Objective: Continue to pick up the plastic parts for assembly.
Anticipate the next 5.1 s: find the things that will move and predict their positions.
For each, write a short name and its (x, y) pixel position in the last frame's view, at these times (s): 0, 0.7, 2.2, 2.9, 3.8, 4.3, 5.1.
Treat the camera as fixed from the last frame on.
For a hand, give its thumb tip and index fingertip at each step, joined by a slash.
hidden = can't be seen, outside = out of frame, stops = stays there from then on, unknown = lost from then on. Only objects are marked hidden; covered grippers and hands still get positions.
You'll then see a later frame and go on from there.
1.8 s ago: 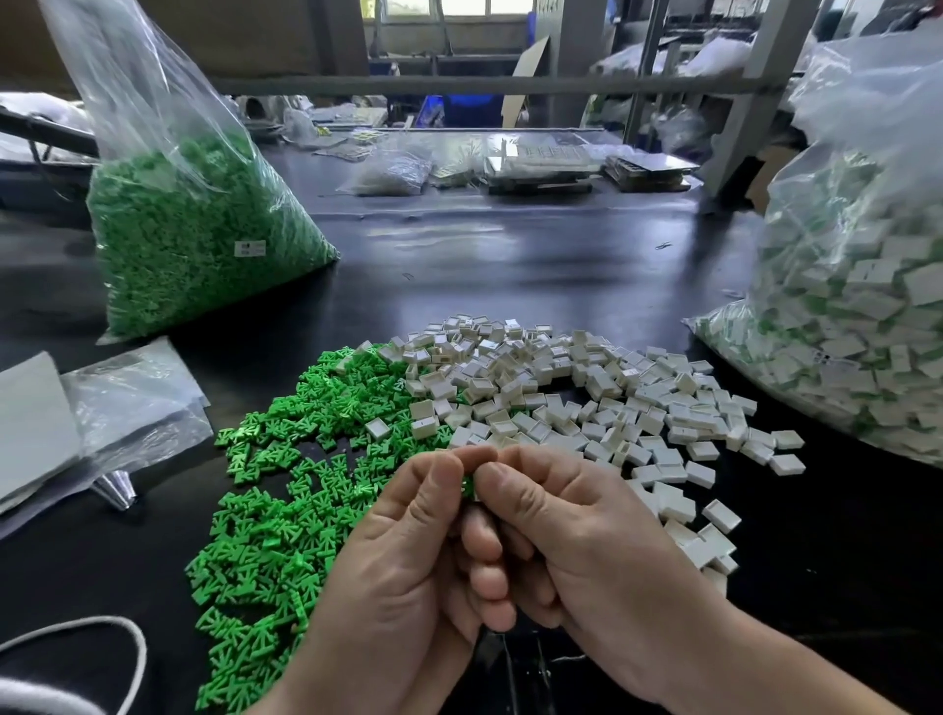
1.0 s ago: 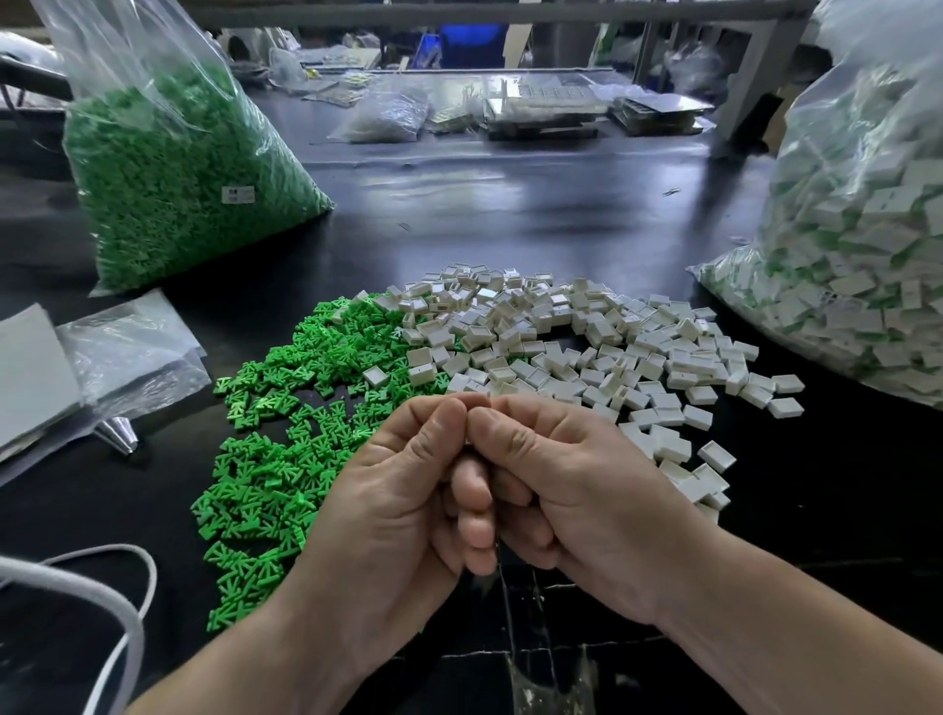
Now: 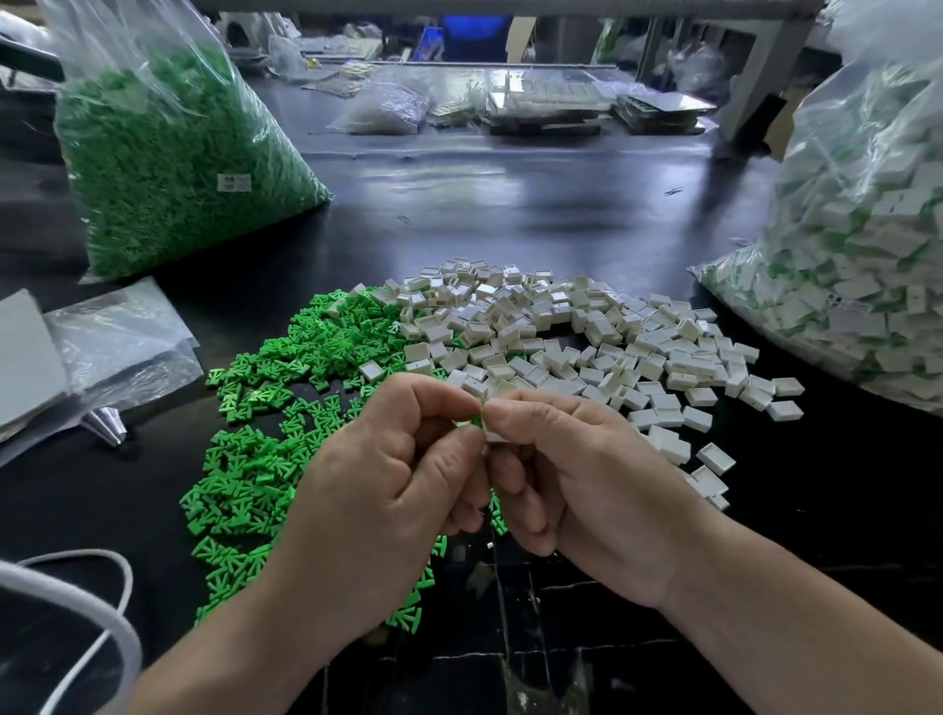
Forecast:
white plastic housing: hidden (532, 472) (519, 431) (491, 415) (489, 417) (481, 421) hidden
left hand: (478, 427)/(487, 424) (519, 523)/(487, 452) (479, 434)/(483, 413) (461, 420)/(467, 420) (464, 410)/(514, 391) (482, 420)/(508, 388) (481, 417)/(508, 398)
right hand: (480, 415)/(496, 463) (488, 457)/(469, 413) (505, 401)/(493, 428) (493, 423)/(480, 428) (496, 402)/(511, 453) (488, 406)/(491, 458) (479, 403)/(478, 456)

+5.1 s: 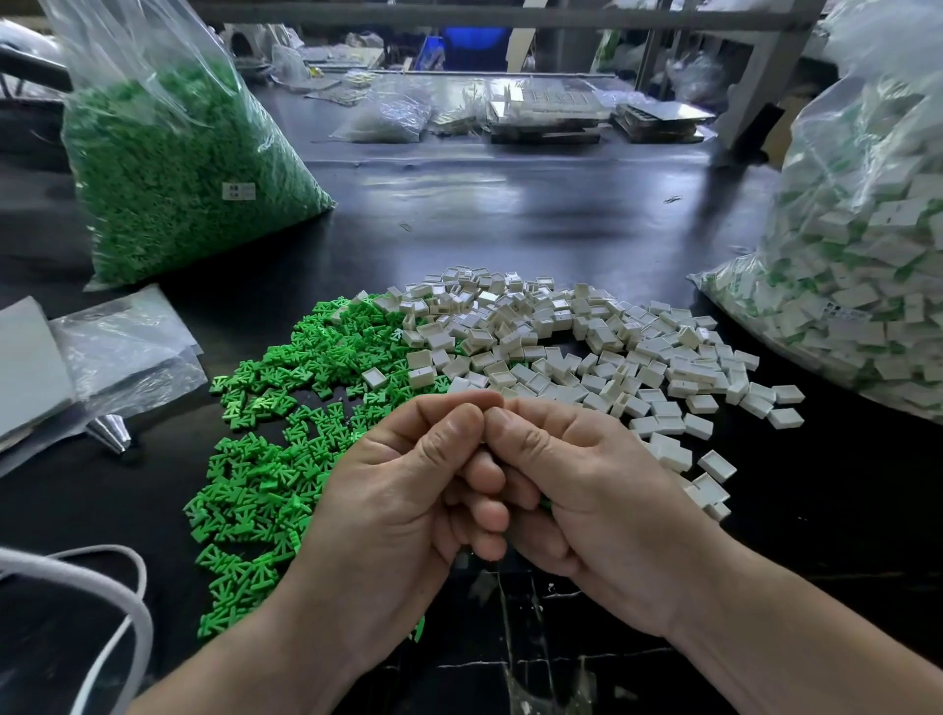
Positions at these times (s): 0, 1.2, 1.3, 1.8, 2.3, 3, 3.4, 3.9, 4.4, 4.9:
bunch of assembled green-and-white plastic parts: hidden hidden hidden (578, 461) (585, 457) (568, 464) (560, 480) (552, 480) (568, 490) (558, 505)
green plastic clip: hidden (526, 534) (519, 530) (499, 441) (475, 413) (482, 416) (489, 425) (487, 429) (486, 434) hidden
white plastic housing: hidden (536, 478) (535, 475) (519, 428) (515, 411) (506, 420) (498, 423) (490, 420) (496, 432) hidden
left hand: (485, 425)/(512, 406) (541, 565)/(528, 531) (533, 549)/(518, 527) (498, 446)/(497, 437) (476, 426)/(484, 405) (478, 426)/(489, 413) (478, 431)/(488, 420) (487, 440)/(493, 428) (489, 417)/(525, 402) (492, 424)/(507, 424)
right hand: (483, 411)/(482, 463) (516, 472)/(512, 456) (519, 460)/(520, 458) (532, 428)/(507, 414) (524, 436)/(511, 401) (505, 420)/(505, 432) (497, 420)/(494, 445) (496, 421)/(486, 444) (505, 422)/(504, 473) (492, 436)/(464, 459)

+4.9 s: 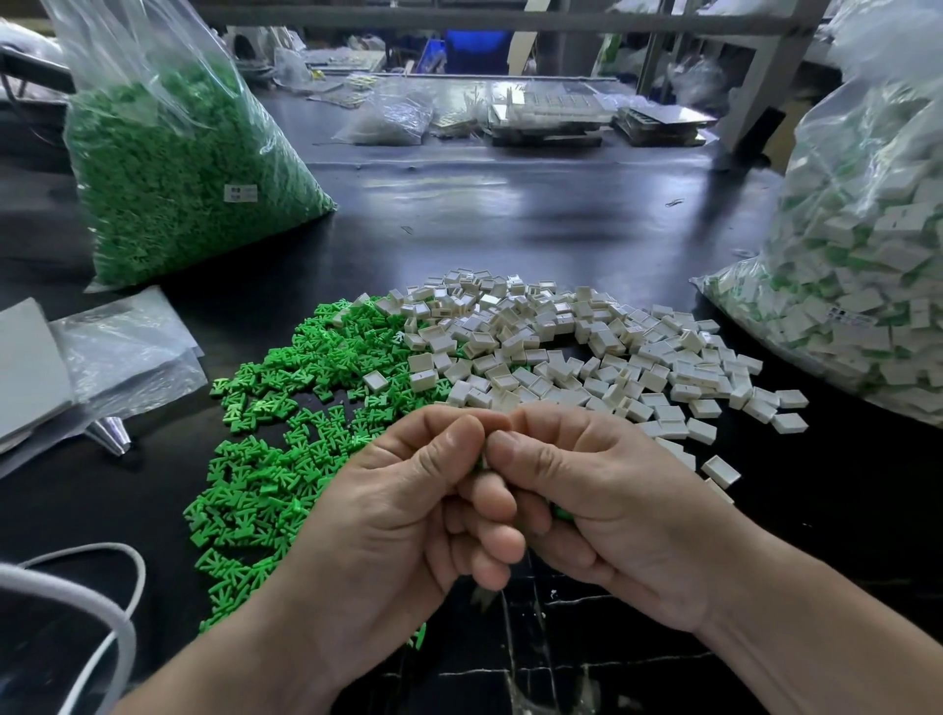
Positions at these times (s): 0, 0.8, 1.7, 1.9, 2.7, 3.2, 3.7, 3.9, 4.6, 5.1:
bunch of assembled green-and-white plastic parts: (561, 512) hidden (627, 395) (619, 405) (589, 443) (571, 465) (563, 480) (565, 478) hidden hidden
white plastic housing: hidden hidden hidden hidden hidden (530, 436) (500, 432) (506, 425) (498, 435) (491, 419)
left hand: (495, 429)/(510, 429) (495, 439)/(509, 415) (434, 407)/(445, 403) (480, 472)/(463, 429) (469, 442)/(473, 445) (469, 436)/(478, 419) (479, 426)/(472, 400) (463, 415)/(456, 402) (465, 431)/(470, 421) (468, 433)/(475, 425)
right hand: (495, 441)/(467, 464) (491, 423)/(482, 471) (637, 356)/(620, 365) (548, 384)/(550, 391) (489, 455)/(525, 476) (513, 422)/(532, 436) (500, 440)/(473, 413) (496, 452)/(465, 419) (491, 441)/(467, 429) (503, 427)/(483, 434)

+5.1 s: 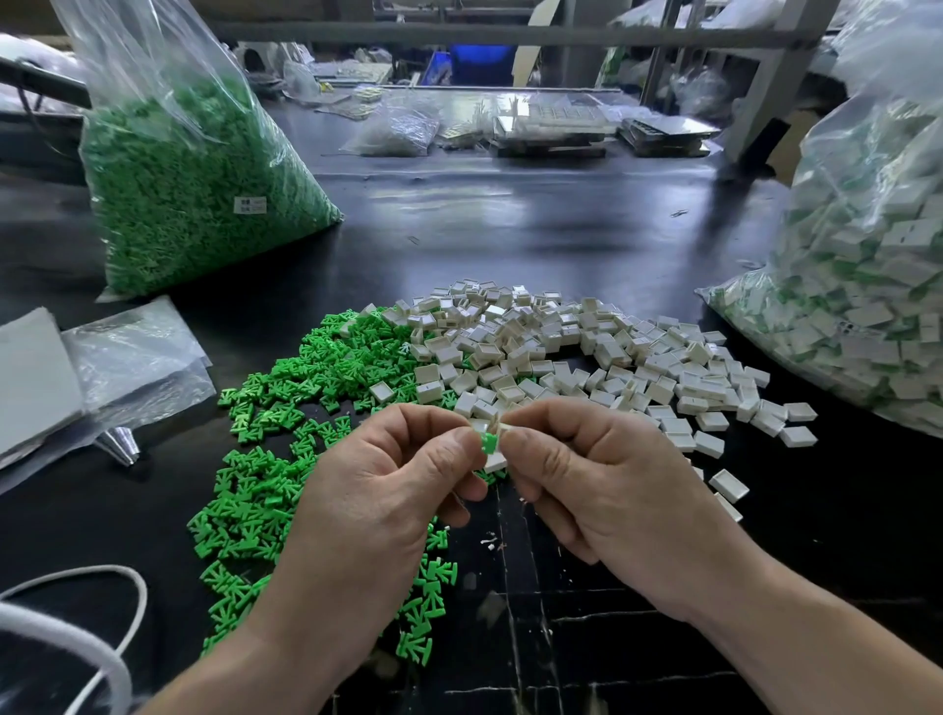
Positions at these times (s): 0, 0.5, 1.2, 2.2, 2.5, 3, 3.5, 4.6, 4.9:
bunch of assembled green-and-white plastic parts: hidden hidden hidden hidden hidden (557, 501) hidden (585, 494) (578, 492)
left hand: (475, 449)/(481, 440) (482, 445)/(489, 449) (498, 470)/(502, 487) (410, 390)/(515, 501) (410, 379)/(525, 474) (512, 464)/(515, 446) (485, 497)/(463, 426) (475, 461)/(491, 423) (488, 442)/(486, 429)
right hand: (510, 442)/(489, 448) (503, 440)/(486, 453) (493, 455)/(490, 486) (409, 527)/(380, 551) (400, 517)/(395, 575) (505, 439)/(501, 475) (521, 426)/(525, 430) (527, 468)/(506, 440) (516, 468)/(514, 448)

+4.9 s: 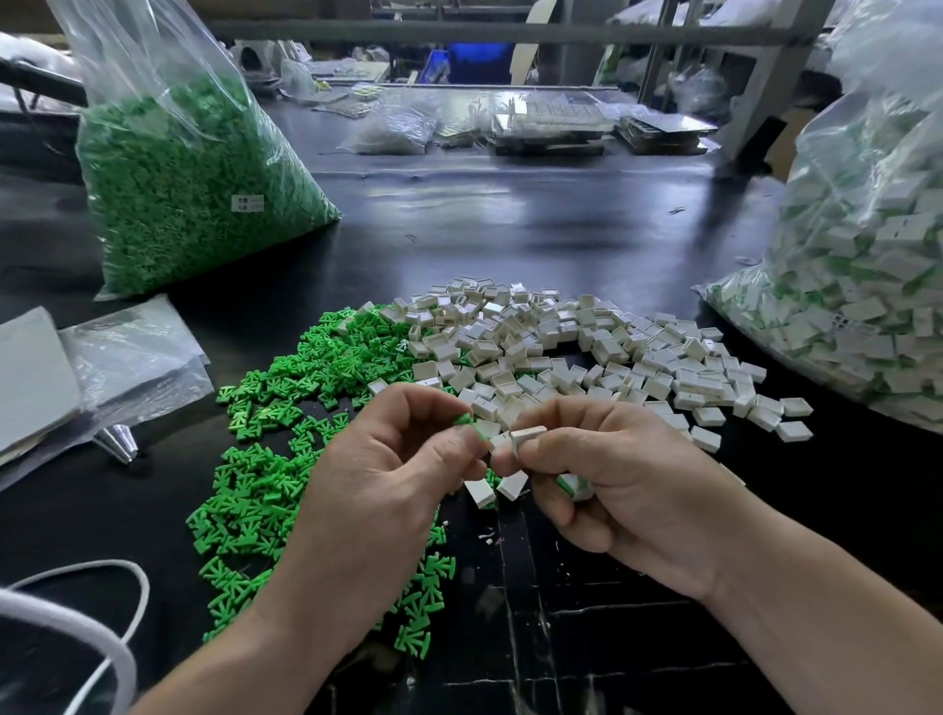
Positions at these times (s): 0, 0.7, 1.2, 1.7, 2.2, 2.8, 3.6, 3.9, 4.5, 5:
bunch of assembled green-and-white plastic parts: (575, 485) (567, 500) hidden hidden hidden hidden hidden (573, 503) (613, 440) (592, 475)
green plastic clip: (469, 433) (481, 428) (489, 430) (485, 446) hidden hidden hidden (502, 434) hidden hidden
white plastic housing: (528, 438) (505, 441) (499, 441) (491, 447) hidden hidden hidden (510, 429) hidden hidden
left hand: (485, 436)/(483, 424) (471, 424)/(481, 418) (474, 435)/(485, 439) (478, 437)/(490, 463) (498, 456)/(494, 488) (434, 389)/(549, 489) (417, 372)/(521, 481) (509, 465)/(513, 423) (478, 438)/(467, 422) (470, 487)/(454, 442)
right hand: (513, 462)/(511, 443) (498, 454)/(489, 460) (510, 438)/(497, 454) (485, 437)/(486, 476) (481, 453)/(490, 497) (407, 550)/(413, 596) (397, 542)/(412, 598) (509, 426)/(515, 464) (599, 388)/(571, 396) (483, 492)/(492, 449)

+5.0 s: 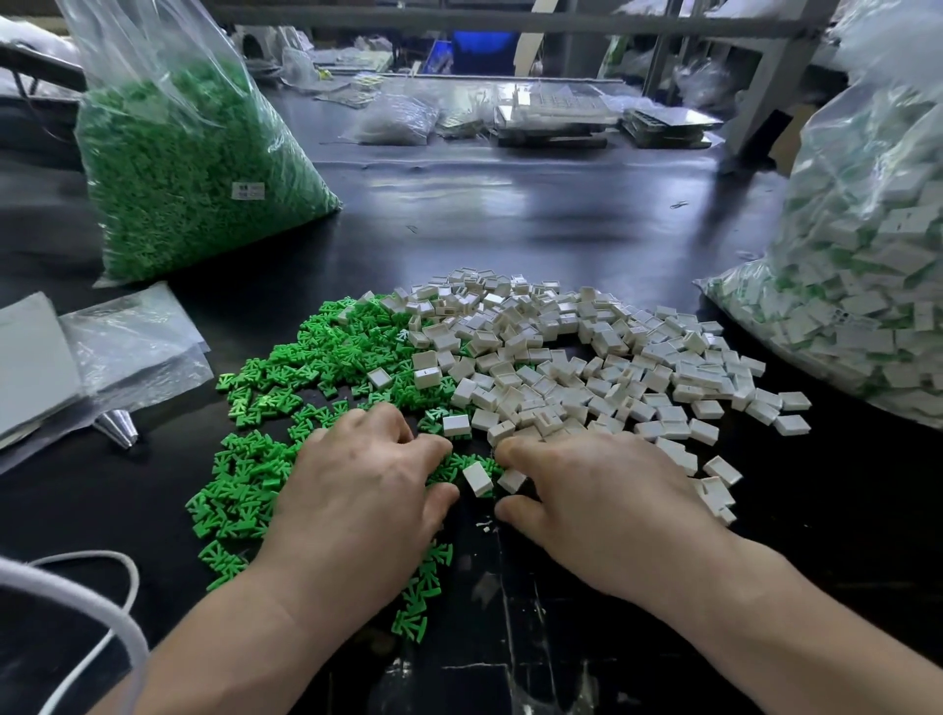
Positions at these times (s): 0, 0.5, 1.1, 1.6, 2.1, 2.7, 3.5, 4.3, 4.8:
bunch of assembled green-and-white plastic parts: (589, 462) (573, 488) (572, 464) hidden hidden (558, 495) (559, 507) (617, 427) (586, 462)
green plastic clip: hidden hidden (461, 435) (467, 429) (474, 421) (482, 435) hidden (596, 375) hidden
white plastic housing: (513, 478) (515, 453) (523, 417) (499, 437) (489, 436) (497, 434) hidden (591, 390) hidden
left hand: (468, 476)/(453, 432) (440, 454)/(438, 463) (451, 427)/(476, 401) (463, 425)/(463, 410) (459, 421)/(466, 420) (474, 418)/(521, 414) (503, 433)/(515, 433) (461, 419)/(460, 398) (502, 504)/(484, 459)
right hand: (481, 480)/(491, 438) (519, 449)/(496, 436) (511, 441)/(520, 430) (485, 455)/(477, 465) (482, 446)/(486, 474) (503, 439)/(479, 469) (490, 438)/(472, 475) (591, 365)/(566, 374) (530, 388)/(560, 427)

